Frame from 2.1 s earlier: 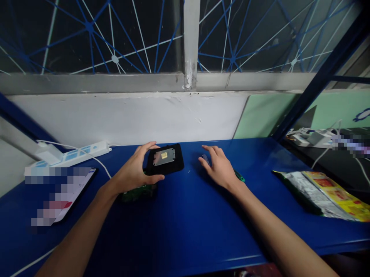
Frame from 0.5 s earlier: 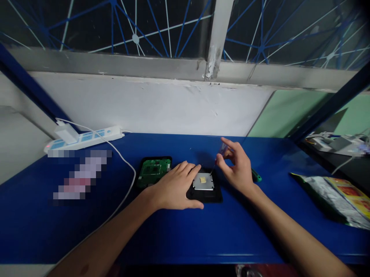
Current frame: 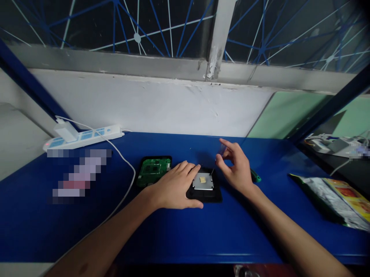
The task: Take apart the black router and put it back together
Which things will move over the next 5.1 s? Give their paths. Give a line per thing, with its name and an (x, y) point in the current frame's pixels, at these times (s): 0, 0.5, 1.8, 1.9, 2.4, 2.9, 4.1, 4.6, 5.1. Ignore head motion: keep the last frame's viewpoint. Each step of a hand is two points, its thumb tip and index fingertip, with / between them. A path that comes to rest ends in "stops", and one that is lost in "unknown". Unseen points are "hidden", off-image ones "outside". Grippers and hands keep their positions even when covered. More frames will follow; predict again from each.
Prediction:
left hand: (204, 209)/(201, 167) (204, 209)/(201, 167) (201, 210)/(202, 174) stops
right hand: (219, 157)/(219, 140) (219, 157)/(219, 140) (220, 153)/(220, 146) (221, 152)/(219, 146) (218, 155)/(220, 147) (213, 161)/(215, 147) (221, 155)/(220, 146) (214, 159)/(218, 147) (223, 155)/(220, 143)

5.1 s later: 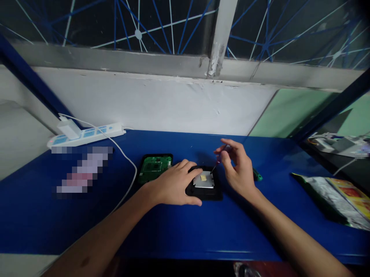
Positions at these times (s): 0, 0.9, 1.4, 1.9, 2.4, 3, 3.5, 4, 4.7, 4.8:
right hand: (223, 153)/(221, 141) (216, 157)/(218, 143) (219, 156)/(219, 147) (219, 155)/(218, 146) (218, 156)/(217, 145) (222, 155)/(220, 142) (224, 155)/(220, 143) (218, 156)/(218, 146) (221, 153)/(221, 147) (223, 152)/(222, 145)

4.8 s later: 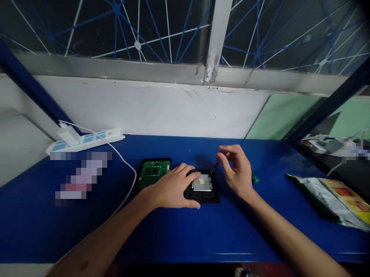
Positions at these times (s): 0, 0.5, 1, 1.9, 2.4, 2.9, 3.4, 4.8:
small purple-handled screwdriver: (219, 162) (215, 158) (210, 158) (217, 169) (216, 171) (216, 171) (215, 171) (217, 177)
left hand: (199, 209)/(202, 176) (198, 213)/(200, 178) (201, 189)/(200, 172) (198, 213)/(197, 174) (197, 216)/(199, 174) (198, 214)/(200, 175) stops
right hand: (220, 156)/(219, 149) (224, 151)/(228, 146) (217, 154)/(221, 150) (216, 162)/(215, 152) (218, 161)/(216, 152) (217, 162)/(215, 153) (218, 164)/(215, 155) (222, 171)/(215, 167)

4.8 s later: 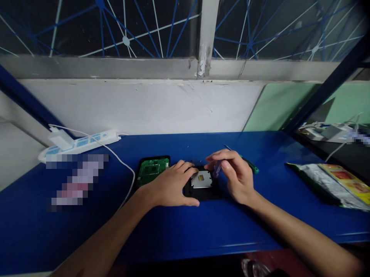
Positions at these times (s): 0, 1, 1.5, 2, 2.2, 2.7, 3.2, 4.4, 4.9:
right hand: (221, 163)/(214, 159) (213, 164)/(213, 155) (213, 166)/(211, 155) (214, 167)/(212, 154) (212, 166)/(213, 153) (224, 163)/(213, 154) (223, 162)/(214, 153) (222, 161)/(215, 149) (214, 165)/(214, 156)

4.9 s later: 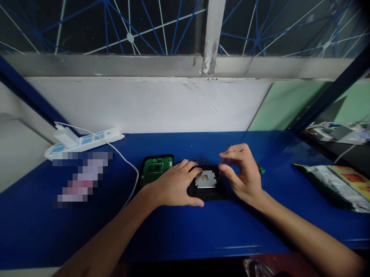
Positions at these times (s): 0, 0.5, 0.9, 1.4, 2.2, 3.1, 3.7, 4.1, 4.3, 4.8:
small purple-handled screwdriver: (223, 165) (223, 166) (223, 167) (223, 166) (222, 167) (214, 154) (213, 154) (227, 152) (228, 156) (202, 165)
left hand: (203, 208)/(203, 172) (203, 208)/(203, 174) (203, 208)/(204, 173) (203, 208)/(203, 173) (203, 207)/(204, 173) (197, 168)/(197, 162) (204, 177)/(204, 166) (197, 167)/(196, 161) (201, 190)/(198, 169) (199, 217)/(197, 176)
right hand: (220, 166)/(220, 156) (227, 164)/(220, 153) (229, 162)/(222, 152) (220, 166)/(220, 157) (228, 161)/(222, 149) (223, 151)/(222, 148) (224, 150)/(224, 146) (231, 147)/(232, 136) (233, 147)/(234, 136) (204, 156)/(203, 145)

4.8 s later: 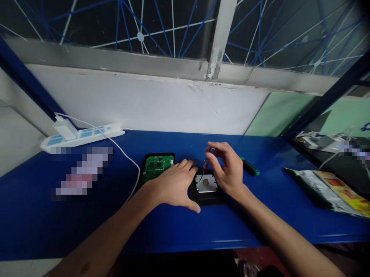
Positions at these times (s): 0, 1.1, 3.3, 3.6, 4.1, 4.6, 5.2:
left hand: (200, 213)/(198, 174) (202, 212)/(203, 175) stops
right hand: (208, 155)/(208, 145) (204, 162)/(205, 157) (200, 169)/(201, 154) (208, 163)/(203, 151) (209, 162)/(206, 152) (203, 165)/(202, 155) (205, 166)/(204, 157)

